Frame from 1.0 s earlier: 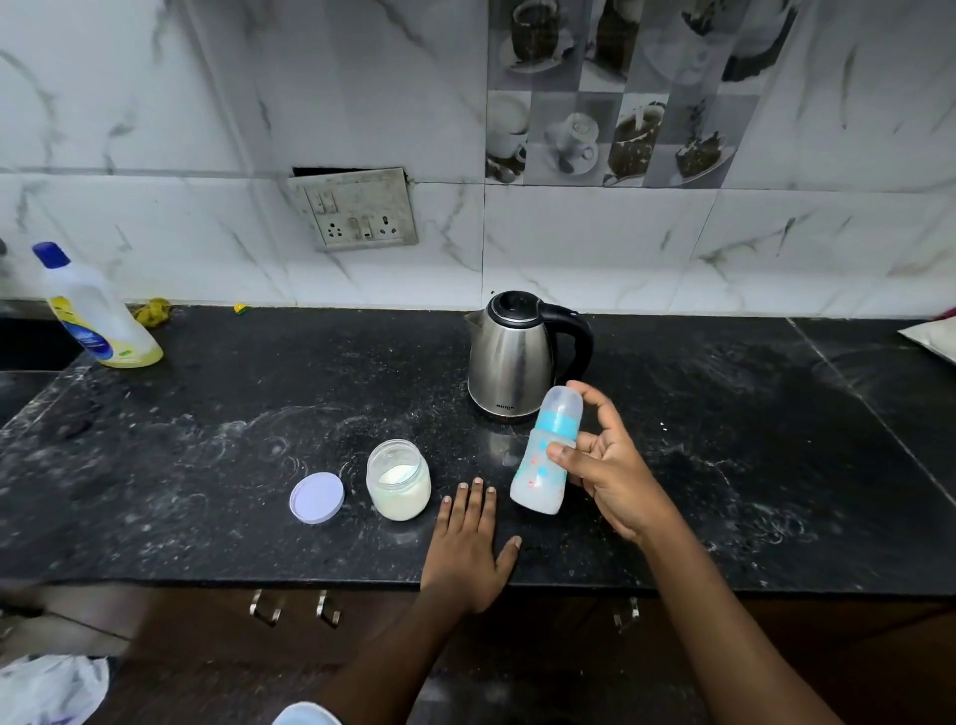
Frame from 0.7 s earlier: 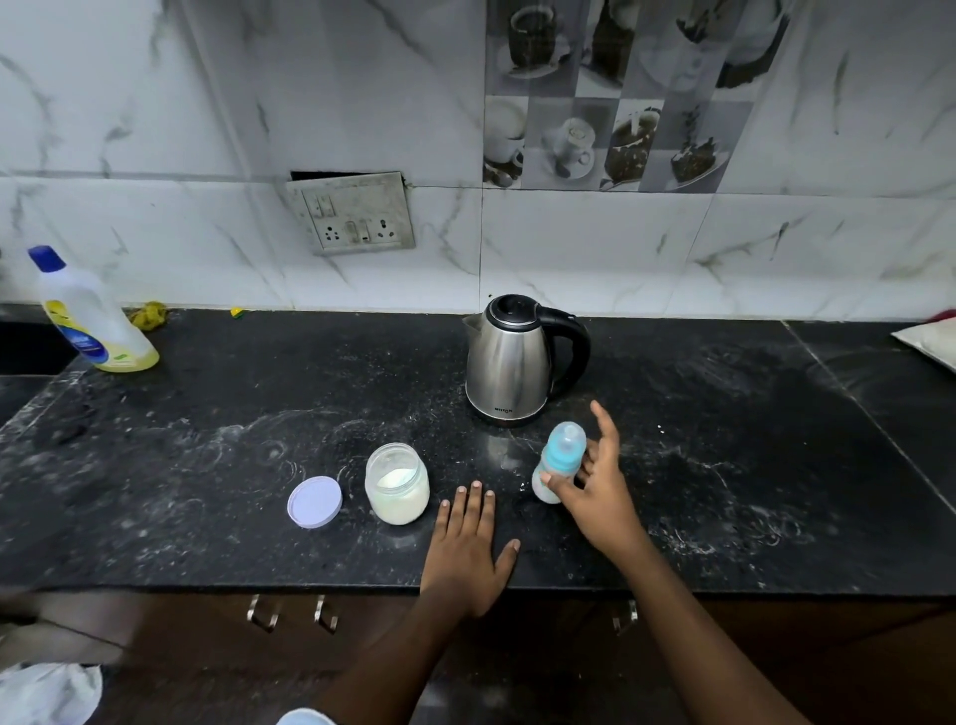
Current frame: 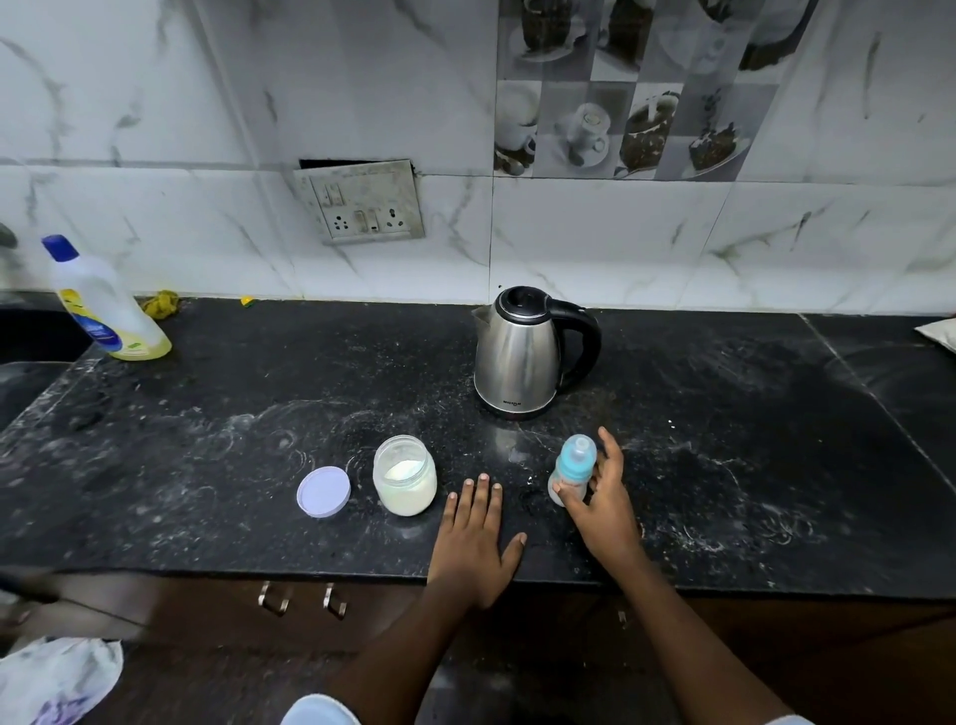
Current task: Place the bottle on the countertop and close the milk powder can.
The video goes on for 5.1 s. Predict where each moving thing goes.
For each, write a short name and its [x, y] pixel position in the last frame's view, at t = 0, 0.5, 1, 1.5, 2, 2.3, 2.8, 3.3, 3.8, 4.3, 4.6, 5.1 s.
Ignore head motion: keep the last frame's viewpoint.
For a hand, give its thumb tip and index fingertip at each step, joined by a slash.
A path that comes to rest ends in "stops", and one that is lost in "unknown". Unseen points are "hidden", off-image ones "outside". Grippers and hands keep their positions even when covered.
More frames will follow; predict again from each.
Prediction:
round lavender jar lid: [323, 492] [323, 492] [323, 492] [333, 465] [403, 421] [410, 439] [397, 461] [394, 455] [399, 459] [395, 459] stops
left hand: [519, 533]/[491, 482] [535, 490]/[532, 462] [319, 409]/[313, 444] [356, 473]/[322, 452] [416, 451]/[376, 397] [419, 495]/[354, 416] [420, 496]/[386, 449] [424, 496]/[387, 450] [424, 496]/[388, 450] [420, 502]/[388, 450] stops
right hand: [556, 486]/[598, 426] [563, 455]/[575, 414] [440, 500]/[474, 424] [378, 513]/[420, 437] [382, 440]/[399, 383] [402, 469]/[392, 393] [410, 491]/[381, 431] [381, 468]/[435, 464] [399, 467]/[413, 424] [389, 489]/[389, 412] [392, 487]/[373, 439] [382, 484]/[375, 453]

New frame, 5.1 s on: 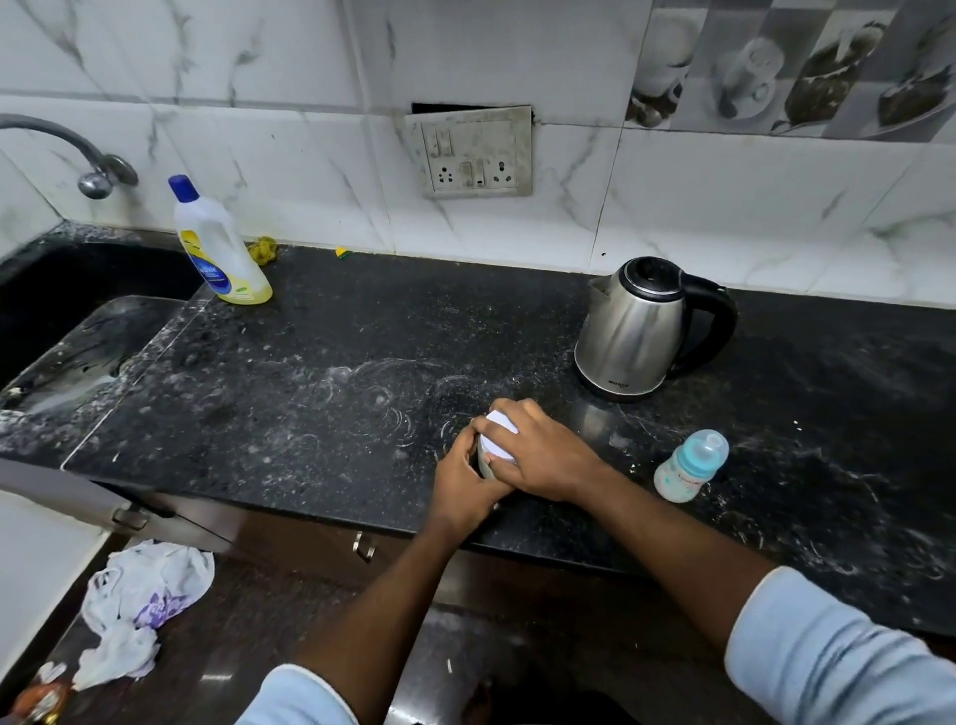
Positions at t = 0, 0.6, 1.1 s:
right hand: [491, 457]/[481, 423] [482, 452]/[489, 420] [481, 458]/[481, 403]

